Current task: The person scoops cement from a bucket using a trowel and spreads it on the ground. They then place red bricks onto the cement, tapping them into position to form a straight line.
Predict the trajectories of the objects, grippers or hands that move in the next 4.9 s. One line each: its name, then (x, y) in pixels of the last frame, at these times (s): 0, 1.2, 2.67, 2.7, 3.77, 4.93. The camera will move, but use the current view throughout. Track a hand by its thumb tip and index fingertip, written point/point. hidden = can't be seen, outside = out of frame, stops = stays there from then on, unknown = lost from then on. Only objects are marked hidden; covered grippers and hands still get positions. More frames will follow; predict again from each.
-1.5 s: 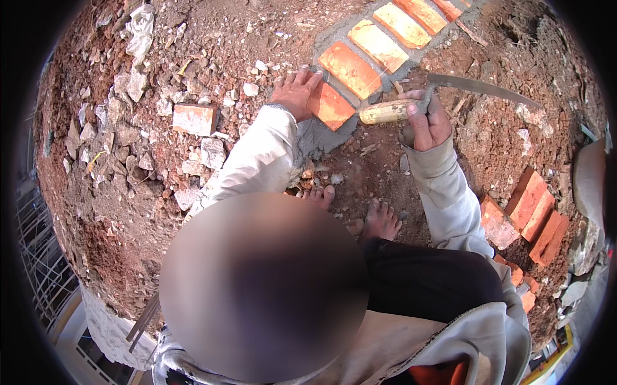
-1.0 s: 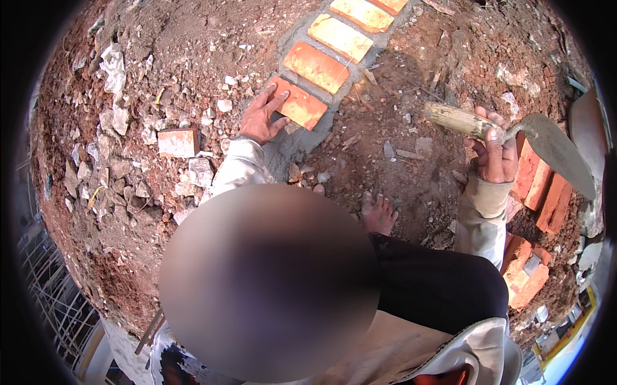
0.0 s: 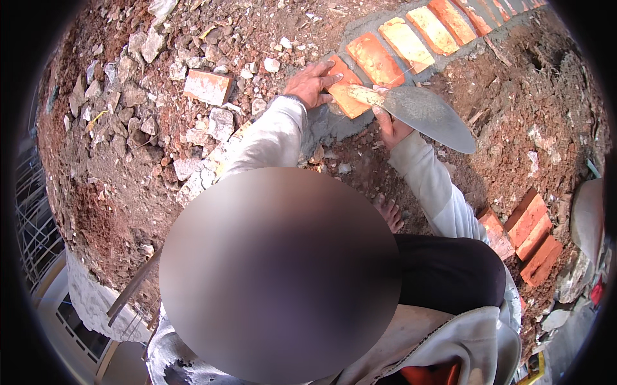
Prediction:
steel trowel with wooden handle: (415, 111) (462, 114) (502, 175) (515, 194) (406, 104) (397, 90)
pale cement-stained red brick: (496, 234) (496, 234) (496, 234) (496, 234) (287, 101) (321, 119)
left hand: (330, 98)/(342, 76) (329, 99)/(339, 76) (386, 119)/(398, 95) (409, 143)/(425, 120) (264, 100)/(298, 84) (301, 115)/(330, 102)
right hand: (377, 108)/(378, 93) (431, 127)/(430, 122) (468, 201)/(468, 195) (480, 215)/(479, 209) (389, 130)/(383, 119) (379, 114)/(373, 102)

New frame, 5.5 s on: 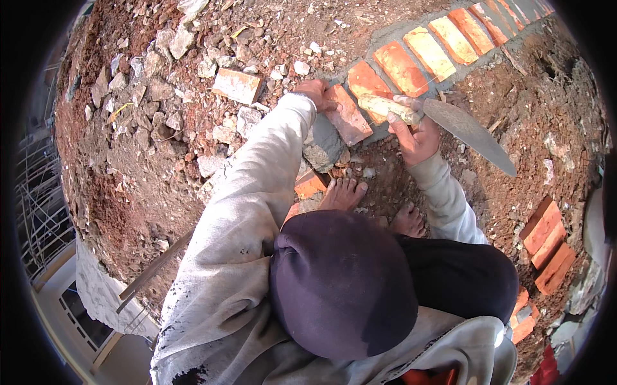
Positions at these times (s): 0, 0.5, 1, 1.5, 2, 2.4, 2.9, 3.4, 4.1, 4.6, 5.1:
steel trowel with wooden handle: (442, 123) (411, 133) (410, 143) (398, 125) (389, 85) (402, 91) (395, 88) (402, 91) (393, 93) (410, 103) (418, 146)
left hand: (337, 110)/(325, 93) (336, 109)/(324, 95) (325, 101)/(321, 96) (325, 99)/(318, 97) (338, 113)/(326, 125) (336, 113)/(327, 128) stops
right hand: (391, 118)/(397, 106) (372, 130)/(375, 116) (379, 128)/(381, 110) (366, 124)/(365, 100) (354, 90)/(354, 76) (352, 98)/(350, 84) (358, 100)/(358, 84) (367, 98)/(364, 83) (353, 107)/(351, 94) (364, 105)/(365, 90) (374, 136)/(373, 124)

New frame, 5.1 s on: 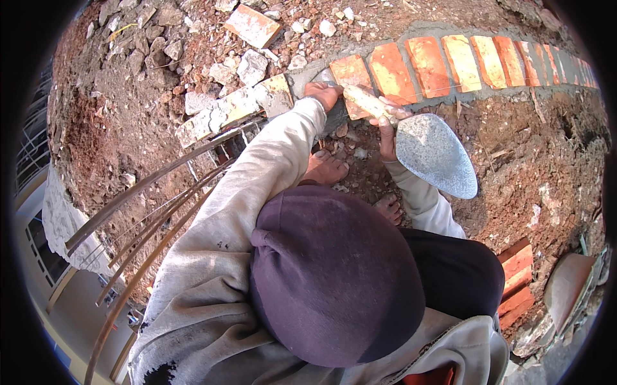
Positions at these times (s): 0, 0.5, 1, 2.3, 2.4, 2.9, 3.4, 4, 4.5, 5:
steel trowel with wooden handle: (422, 144) (413, 132) (553, 226) (302, 23) (308, 29) (281, 74) (254, 83) (251, 81) (273, 60) (401, 65)
orange-red brick: (517, 310) (517, 310) (517, 310) (553, 300) (558, 312) (386, 68) (310, 88) (311, 95) stops
left hand: (344, 89)/(335, 96) (338, 86)/(333, 94) (336, 72)/(324, 78) (347, 88)/(347, 78) (349, 85)/(350, 78) (302, 123)/(306, 122) (290, 120)/(291, 120) (293, 118)/(293, 118) (305, 110)/(298, 102) (318, 142)/(304, 131)
right hand: (380, 119)/(383, 107) (371, 117)/(376, 107) (538, 211)/(534, 206) (549, 328)/(554, 316) (558, 331)/(562, 304) (392, 62)/(374, 58) (298, 98)/(309, 55) (299, 105)/(311, 70) (304, 95)/(314, 78) (352, 81)/(353, 66)

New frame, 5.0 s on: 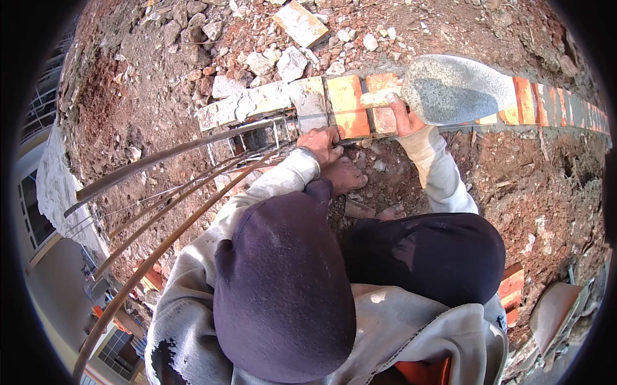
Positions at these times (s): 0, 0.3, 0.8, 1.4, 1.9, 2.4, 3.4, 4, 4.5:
steel trowel with wooden handle: (439, 92) (445, 112) (406, 104) (418, 98) (475, 175) (469, 182) (479, 187) (474, 198) (478, 196)
orange-red brick: (348, 107) (348, 107) (348, 107) (348, 107) (346, 106) (345, 102) (341, 85) (340, 107) (342, 96)
left hand: (343, 148)/(330, 136) (335, 123)/(325, 119) (344, 117)/(337, 121) (338, 118)/(331, 108) (364, 104)/(333, 75) (352, 95)/(320, 72) (353, 85)/(329, 64) (343, 105)/(316, 75) (340, 92)/(319, 78)
right hand: (393, 97)/(396, 84) (374, 100)/(375, 84) (364, 107)/(367, 89) (385, 102)/(382, 92) (439, 163)/(444, 155) (442, 169)/(441, 165) (457, 177)/(454, 173) (455, 184)/(455, 180) (459, 186)/(458, 182)

